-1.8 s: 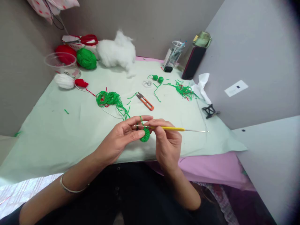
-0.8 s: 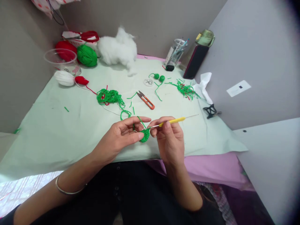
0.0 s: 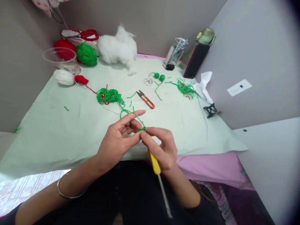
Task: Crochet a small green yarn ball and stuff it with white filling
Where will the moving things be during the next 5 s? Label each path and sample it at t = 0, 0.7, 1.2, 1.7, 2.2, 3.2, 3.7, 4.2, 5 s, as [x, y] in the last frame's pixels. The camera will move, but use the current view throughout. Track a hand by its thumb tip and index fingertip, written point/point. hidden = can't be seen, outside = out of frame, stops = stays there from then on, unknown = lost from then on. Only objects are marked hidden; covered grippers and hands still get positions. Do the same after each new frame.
small green crochet ball: [142, 130] [144, 133] [144, 133] [142, 131] [150, 136] [141, 134] [141, 127] [138, 134] [143, 133]
yellow-handled crochet hook: [155, 164] [178, 130] [174, 125] [176, 142] [175, 124] [182, 141] [152, 161] [185, 134] [179, 127]
left hand: [147, 131]/[146, 112] [146, 130]/[146, 111] [146, 131]/[150, 118] [146, 126]/[150, 114] [149, 135]/[154, 118] [143, 135]/[149, 119] [143, 127]/[147, 115] [141, 134]/[147, 123] [146, 128]/[148, 119]
right hand: [144, 139]/[138, 134] [161, 127]/[154, 126] [162, 125]/[156, 123] [156, 133]/[152, 127] [163, 123]/[158, 123] [160, 137]/[151, 136] [145, 136]/[137, 133] [167, 132]/[161, 131] [165, 126]/[159, 125]

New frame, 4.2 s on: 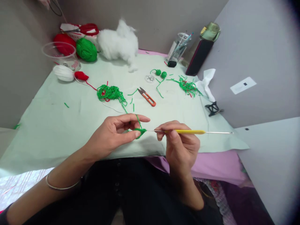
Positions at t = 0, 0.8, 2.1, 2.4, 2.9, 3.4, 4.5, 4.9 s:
small green crochet ball: [140, 132] [144, 131] [144, 128] [143, 131] [139, 125] [147, 123] [103, 76] [89, 57]
yellow-handled crochet hook: [187, 132] [183, 124] [156, 162] [184, 126] [192, 130] [181, 85] [129, 63] [133, 59]
tangled bundle of green yarn: [110, 92] [110, 92] [110, 92] [110, 92] [110, 92] [110, 92] [92, 74] [91, 71]
left hand: [143, 131]/[149, 121] [147, 126]/[150, 116] [146, 127]/[147, 111] [145, 126]/[149, 114] [144, 118]/[149, 111] [153, 118]/[154, 99] [103, 64]/[98, 63] [86, 38]/[83, 37]
right hand: [169, 129]/[163, 128] [167, 123]/[161, 122] [148, 135]/[141, 132] [164, 124]/[155, 124] [162, 125]/[156, 120] [164, 100]/[155, 102] [121, 77]/[125, 87] [132, 70]/[130, 81]

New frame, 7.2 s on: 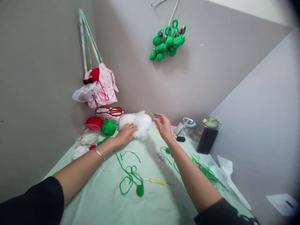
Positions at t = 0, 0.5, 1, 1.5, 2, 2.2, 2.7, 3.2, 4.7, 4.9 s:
small green crochet ball: [140, 191] [140, 191] [140, 191] [141, 182] [136, 168] [140, 174] [141, 178] [140, 177] [142, 183] [142, 183]
small tuft of white filling: hidden [163, 105] [130, 155] [121, 174] [127, 171] [130, 175] [129, 175] [130, 178] [136, 187] [134, 187]
right hand: [153, 118]/[153, 116] [156, 104]/[153, 105] [133, 162]/[130, 150] [140, 187]/[136, 186] [146, 178]/[147, 186] [154, 178]/[156, 186] [142, 180]/[143, 193] [140, 185]/[140, 190] [142, 183]/[146, 192] [142, 181]/[145, 190]

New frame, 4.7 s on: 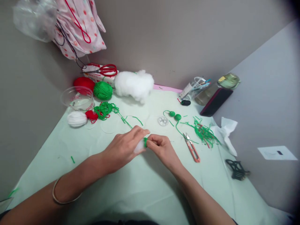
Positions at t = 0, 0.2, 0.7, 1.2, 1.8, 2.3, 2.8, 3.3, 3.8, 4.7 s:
small green crochet ball: [146, 142] [146, 142] [138, 152] [152, 136] [150, 134] [148, 137] [146, 137] [143, 139] [143, 138] [142, 140]
small tuft of white filling: [140, 146] [138, 146] [145, 143] [140, 138] [144, 143] [142, 143] [140, 141] [135, 140] [136, 146] [136, 146]
left hand: [142, 145]/[147, 139] [143, 143]/[147, 139] [143, 136]/[152, 133] [143, 136]/[145, 129] [148, 143]/[145, 135] [144, 141]/[144, 140] [142, 142]/[142, 140] [139, 140]/[137, 138] [146, 138]/[140, 138] [140, 142]/[136, 141]
right hand: [146, 142]/[150, 149] [146, 141]/[149, 148] [140, 151]/[151, 158] [151, 138]/[159, 148] [153, 144]/[152, 149] [150, 143]/[150, 149] [149, 143]/[148, 148] [143, 150]/[143, 153] [143, 144]/[148, 150] [143, 151]/[147, 155]

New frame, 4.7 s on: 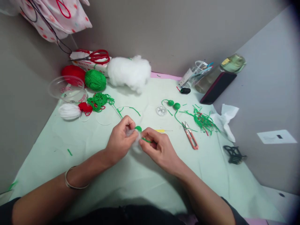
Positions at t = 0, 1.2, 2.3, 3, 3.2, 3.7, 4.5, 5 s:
small green crochet ball: [138, 129] [137, 130] [147, 127] [141, 130] [147, 127] [136, 130] [139, 132] [140, 131]
small tuft of white filling: [133, 136] [133, 138] [139, 137] [134, 142] [140, 138] [137, 143] [136, 147] [137, 145]
left hand: [136, 132]/[132, 131] [137, 131]/[133, 129] [143, 126]/[143, 128] [142, 129]/[139, 128] [143, 126]/[142, 126] [140, 131]/[135, 127] [141, 132]/[136, 130] [144, 134]/[138, 129]
right hand: [140, 140]/[144, 145] [139, 145]/[143, 145] [146, 132]/[152, 138] [142, 137]/[148, 142] [146, 130]/[152, 138] [140, 140]/[140, 144] [140, 139]/[145, 145] [143, 137]/[146, 143]

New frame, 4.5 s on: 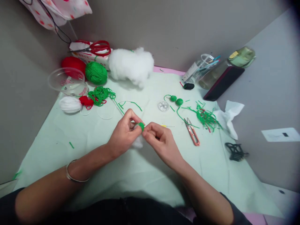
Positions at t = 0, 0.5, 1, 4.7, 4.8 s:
small green crochet ball: [142, 126] [142, 125] [145, 125] [135, 129] [132, 127]
small tuft of white filling: [138, 141] [139, 139] [144, 140] hidden [126, 117]
right hand: [142, 133]/[147, 139] [146, 132]/[149, 138] [147, 129]/[152, 136] [134, 141]/[138, 137] [145, 134]/[144, 140]

